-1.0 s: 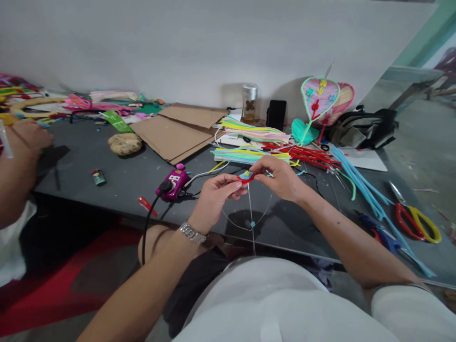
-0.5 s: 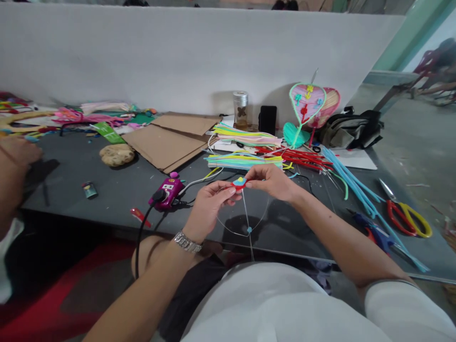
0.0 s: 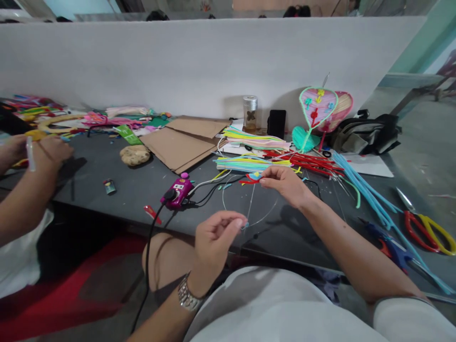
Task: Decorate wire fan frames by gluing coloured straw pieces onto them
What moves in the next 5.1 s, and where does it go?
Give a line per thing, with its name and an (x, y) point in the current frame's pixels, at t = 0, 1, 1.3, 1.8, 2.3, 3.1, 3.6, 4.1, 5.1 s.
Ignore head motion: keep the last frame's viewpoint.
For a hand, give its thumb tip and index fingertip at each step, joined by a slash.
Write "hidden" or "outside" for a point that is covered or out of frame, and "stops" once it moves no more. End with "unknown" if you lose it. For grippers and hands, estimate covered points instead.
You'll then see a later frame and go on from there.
round wire fan frame with red, blue and yellow straw decoration: (250, 199) (267, 203) (264, 204) (261, 203) (261, 203) (257, 204) (257, 205) (258, 206) (269, 213)
left hand: (238, 215)/(238, 214) (275, 195)/(267, 200) (274, 197)/(267, 199) (270, 194)/(262, 197) (271, 196)/(262, 200) (267, 197)/(260, 200) (267, 197)/(260, 200) (265, 198)/(265, 197) (270, 194)/(267, 195)
right hand: (259, 183)/(262, 182) (279, 189)/(280, 188) (276, 191)/(276, 190) (281, 190)/(279, 193) (276, 189)/(271, 190) (266, 190)/(264, 188) (265, 193)/(264, 191) (266, 195)/(269, 194) (273, 193)/(272, 187)

